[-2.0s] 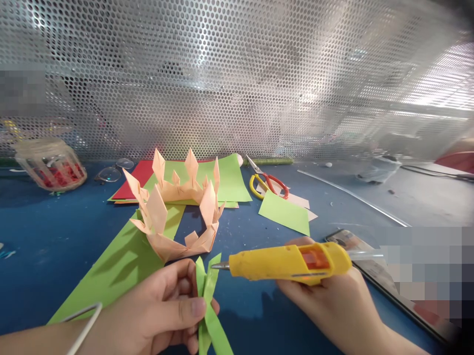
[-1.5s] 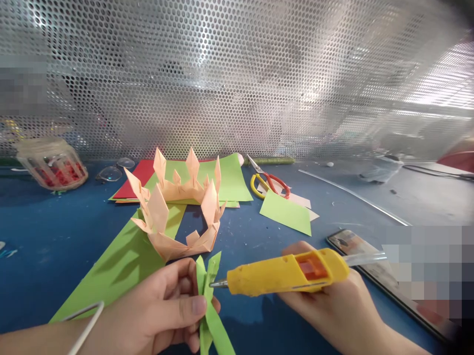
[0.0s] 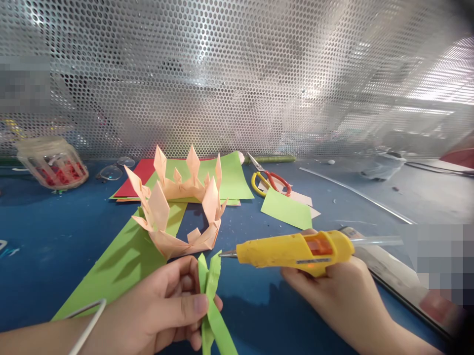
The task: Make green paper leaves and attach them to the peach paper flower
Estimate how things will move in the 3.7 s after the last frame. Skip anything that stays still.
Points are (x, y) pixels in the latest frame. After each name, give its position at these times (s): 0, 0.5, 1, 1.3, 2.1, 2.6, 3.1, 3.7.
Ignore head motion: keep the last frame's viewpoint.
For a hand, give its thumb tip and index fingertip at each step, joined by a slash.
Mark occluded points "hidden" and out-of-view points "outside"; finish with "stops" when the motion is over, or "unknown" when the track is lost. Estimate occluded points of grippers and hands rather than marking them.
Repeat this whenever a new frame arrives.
yellow hot glue gun: (295, 251) (297, 256) (300, 252) (292, 271) (289, 274) (289, 279) (290, 272) (291, 273)
left hand: (219, 293)/(212, 291) (220, 294)/(211, 293) (219, 295)/(212, 291) (220, 295)/(215, 290) (218, 294)/(216, 285) (220, 291)/(217, 284) stops
right hand: (293, 257)/(296, 277) (291, 260)/(289, 272) (293, 259)/(292, 265) (283, 265)/(282, 272) (280, 268)/(282, 274) (278, 270)/(281, 277) (278, 264)/(281, 273) (279, 266)/(280, 275)

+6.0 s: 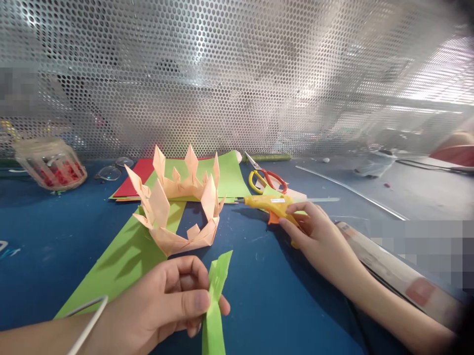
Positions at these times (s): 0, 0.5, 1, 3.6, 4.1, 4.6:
folded green paper leaves: (215, 300) (214, 300) (214, 304) (217, 302) (217, 300) (224, 290)
left hand: (221, 290)/(202, 293) (216, 285)/(208, 279) (216, 304)/(200, 302) unknown
right hand: (279, 214)/(287, 217) (221, 346)/(231, 326) (221, 351)/(229, 333) (230, 286)/(259, 292) (226, 307)/(224, 303) (230, 287)/(228, 290)

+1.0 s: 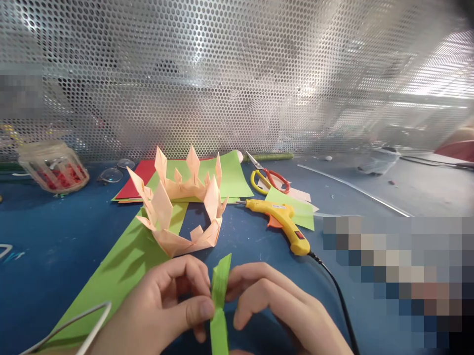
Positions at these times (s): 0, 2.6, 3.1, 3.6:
folded green paper leaves: (218, 307) (222, 305) (222, 303) (228, 292)
right hand: (227, 354)/(235, 337) (235, 288)/(265, 294) (231, 310)/(229, 306) (235, 289)/(232, 292)

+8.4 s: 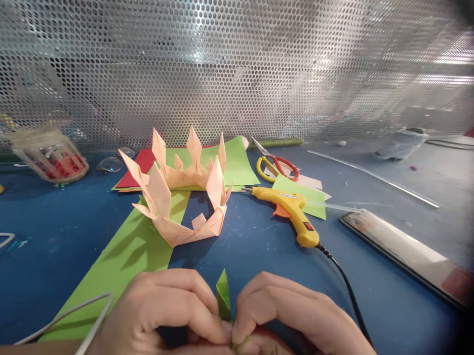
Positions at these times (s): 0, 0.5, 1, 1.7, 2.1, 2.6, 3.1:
folded green paper leaves: (226, 314) (229, 311) (227, 316) (227, 297) (220, 295) (218, 302) (214, 298)
left hand: (231, 347)/outside (230, 327)/(229, 324) (231, 319)/(223, 331) (237, 337)/(219, 278) (223, 309)/(223, 294) (227, 317)/(228, 299) (233, 319)/(228, 301)

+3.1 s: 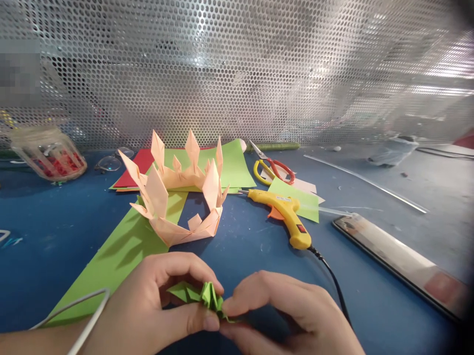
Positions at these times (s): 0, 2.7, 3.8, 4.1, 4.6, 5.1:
folded green paper leaves: (207, 297) (222, 285) (220, 290) (219, 287) stops
left hand: (225, 317)/(221, 300) (220, 304)/(210, 309) (219, 292)/(227, 272) (220, 283)/(228, 272) (210, 281)/(223, 281) (210, 290)/(216, 308)
right hand: (215, 324)/(216, 324) (237, 299)/(227, 307) (232, 291)/(220, 307) (229, 295)/(220, 309) (225, 287)/(226, 304) (232, 279)/(229, 302)

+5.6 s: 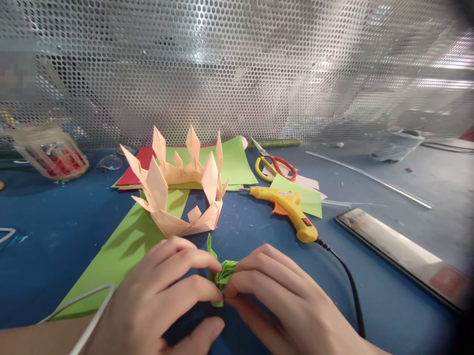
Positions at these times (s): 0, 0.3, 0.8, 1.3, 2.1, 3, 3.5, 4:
left hand: (206, 291)/(220, 307) (204, 279)/(218, 303) (198, 282)/(211, 313) (194, 282)/(204, 320) (209, 291)/(221, 282) (214, 302)/(222, 317) (214, 291)/(195, 280) (210, 294)/(210, 285)
right hand: (233, 287)/(224, 303) (229, 289)/(224, 306) (230, 292)/(225, 294) (231, 298)/(234, 300) (230, 309)/(216, 289) (222, 301)/(215, 308) (228, 295)/(217, 307) (227, 297)/(215, 306)

